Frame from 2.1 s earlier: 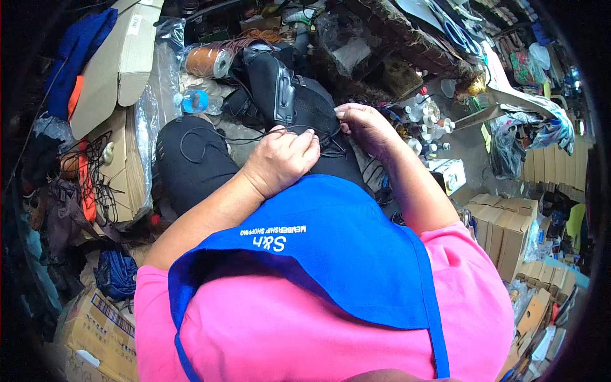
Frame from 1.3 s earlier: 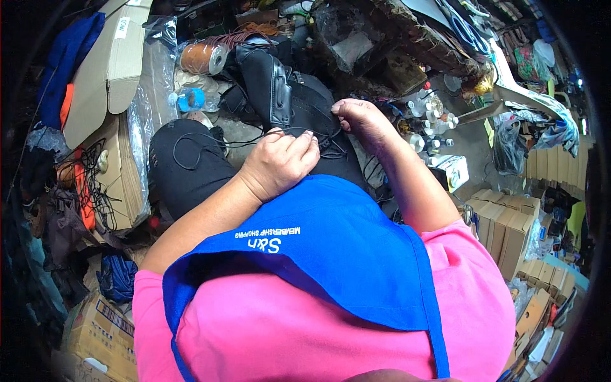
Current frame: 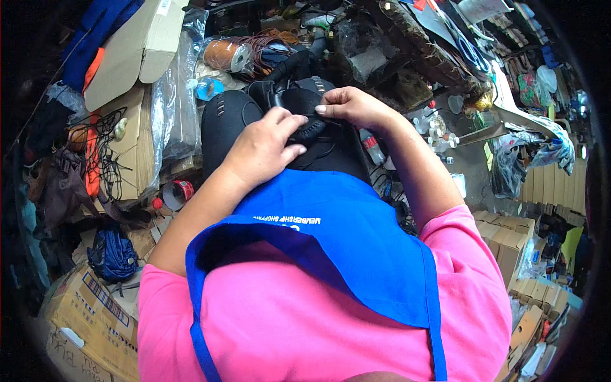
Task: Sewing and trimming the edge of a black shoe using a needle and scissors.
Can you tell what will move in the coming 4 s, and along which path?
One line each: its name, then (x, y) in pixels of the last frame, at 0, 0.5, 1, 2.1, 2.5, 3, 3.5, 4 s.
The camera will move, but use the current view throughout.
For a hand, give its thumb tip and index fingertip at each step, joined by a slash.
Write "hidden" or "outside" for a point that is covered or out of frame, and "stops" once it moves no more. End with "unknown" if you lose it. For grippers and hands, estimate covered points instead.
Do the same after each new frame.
black leather shoe: (296, 107) (292, 111) (291, 112) (298, 120) stops
black sewing thread: (323, 149) (301, 116) (311, 132) (254, 151) stops
right hand: (316, 114)/(318, 118) (319, 123)/(331, 126) (355, 142)/(376, 144) (344, 119)/(339, 111) (339, 120)/(335, 113) (339, 124)/(333, 119) (341, 124)/(330, 119) (327, 125)/(324, 117)

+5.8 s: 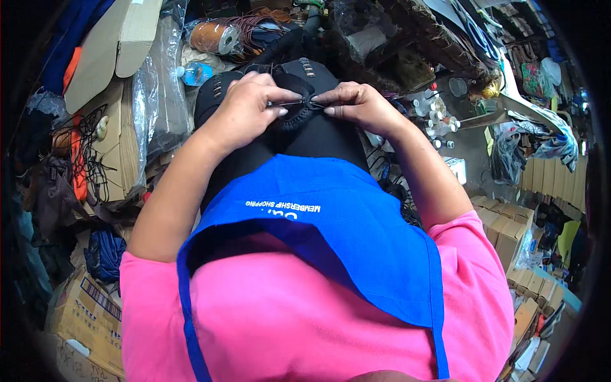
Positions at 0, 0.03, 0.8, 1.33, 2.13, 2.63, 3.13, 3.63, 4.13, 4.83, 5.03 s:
black leather shoe: (291, 101) (291, 100) (288, 94) (296, 99) (278, 93) (278, 93) (278, 93) (285, 104) (285, 106) (284, 108) (285, 112)
black sewing thread: (312, 108) (312, 107) (311, 103) (329, 103) (320, 95) (233, 118) (216, 92) (317, 100) (316, 102) (304, 110) (303, 112)
metal sewing needle: (312, 103) (313, 102) (319, 94) (340, 92) (369, 90) (350, 89) (329, 89) (305, 89) (305, 97) (302, 107) (302, 108)
left hand: (280, 110)/(293, 98) (280, 110)/(292, 96) (276, 102)/(270, 99) (291, 97)/(291, 91) (159, 112)/(158, 111) (150, 120)/(149, 110) unknown
right hand: (328, 114)/(315, 102) (327, 113)/(314, 101) (330, 100)/(335, 98) (360, 97)/(363, 95) (378, 93)/(376, 90) (365, 110)/(358, 103) (450, 155)/(451, 146) (315, 92)/(313, 86) (314, 101)/(311, 95) (324, 117)/(311, 107) (325, 115)/(310, 109)

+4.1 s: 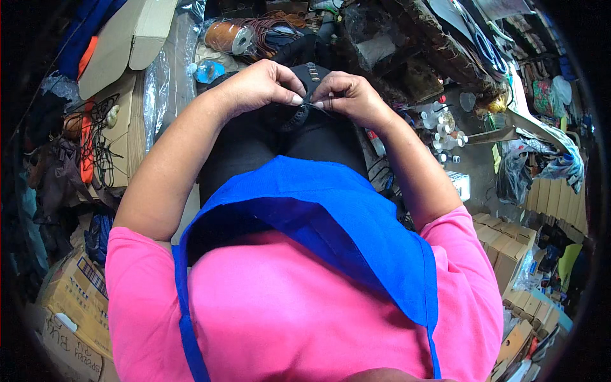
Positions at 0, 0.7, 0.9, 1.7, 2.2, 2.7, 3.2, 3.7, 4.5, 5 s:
black leather shoe: (289, 112) (287, 114) (288, 118) (284, 114) (280, 103) (280, 103) (280, 103) (280, 103) (286, 101) (288, 96)
black sewing thread: (321, 110) (308, 117) (307, 118) (309, 115) (322, 118) (317, 111) (310, 118) (331, 111) (216, 119) (226, 117)
left hand: (297, 104)/(303, 99) (289, 118)/(306, 108) (288, 119)/(307, 110) (297, 108)/(301, 98) (241, 118)/(244, 97) (202, 66)/(217, 69) (208, 54)/(203, 80) (172, 120)/(170, 100) (289, 136)/(281, 120) (305, 139)/(296, 128)
right hand: (319, 108)/(316, 102) (327, 125)/(315, 115) (328, 123)/(314, 116) (319, 114)/(318, 104) (323, 122)/(329, 110) (370, 67)/(368, 86) (366, 73)/(369, 101) (398, 116)/(400, 101) (312, 103)/(326, 106) (325, 98)/(328, 94)

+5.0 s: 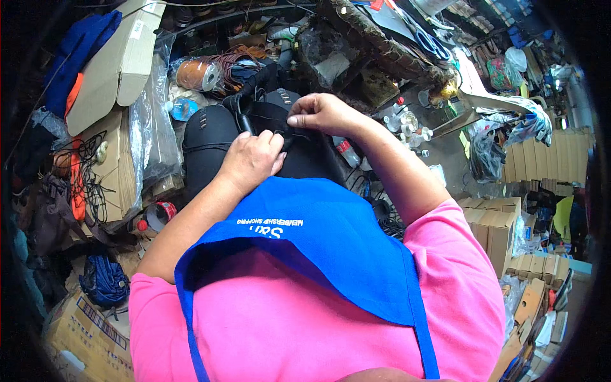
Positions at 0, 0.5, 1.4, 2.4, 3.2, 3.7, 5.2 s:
black leather shoe: (263, 118) (260, 115) (180, 57) (274, 76) (272, 81) (274, 82) (265, 85)
black sewing thread: (208, 146) (301, 135) hidden hidden (302, 107) (315, 118) (288, 96)
large scissors: (422, 38) (417, 33) (423, 21) (427, 37) stops
dark-handled awl: hidden hidden hidden (414, 21) (325, 105) (343, 110) (315, 123)
left hand: (282, 158)/(272, 148) (277, 159)/(268, 146) (141, 62)/(135, 60) (304, 122)/(302, 105) (298, 129)/(296, 114) (300, 128)/(298, 115) (292, 130)/(291, 114)
right hand: (294, 118)/(296, 114) (413, 46)/(423, 33) (416, 37)/(421, 32) (414, 35)/(412, 24) (313, 116)/(315, 112) (332, 125)/(332, 116) (320, 138)/(313, 120)

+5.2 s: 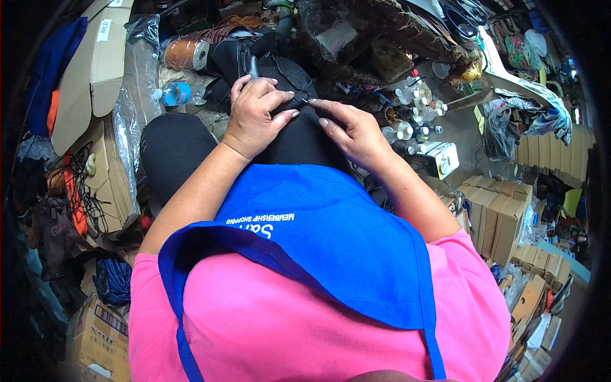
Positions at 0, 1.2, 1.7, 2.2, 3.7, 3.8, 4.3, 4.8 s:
right hand: (323, 125)/(315, 103) (319, 113)/(308, 110) (326, 122)/(313, 105) (325, 120)/(316, 107) (314, 123)/(308, 101) (313, 122)/(307, 102) (323, 111)/(312, 99) (313, 108)/(304, 102)

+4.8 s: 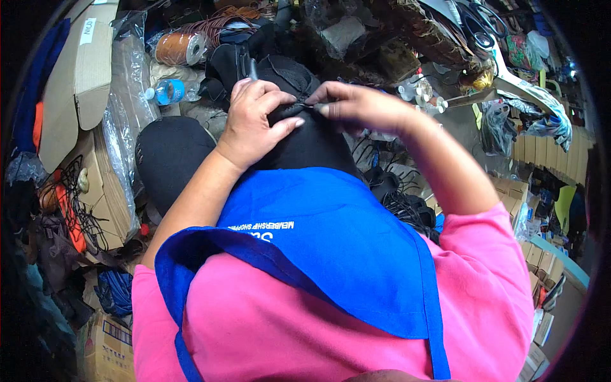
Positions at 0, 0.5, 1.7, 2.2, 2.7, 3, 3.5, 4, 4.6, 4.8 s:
dark-handled awl: (317, 107) (329, 113) (316, 118) (313, 102) (327, 114) (328, 114) (326, 110) (317, 112) (321, 95) (320, 97)
right hand: (321, 114)/(311, 106) (338, 127)/(326, 107) (318, 133)/(314, 114) (326, 110)/(313, 102) (336, 125)/(327, 111) (334, 125)/(324, 109) (327, 120)/(322, 106) (318, 123)/(316, 105) (332, 107)/(318, 100) (327, 105)/(318, 103)

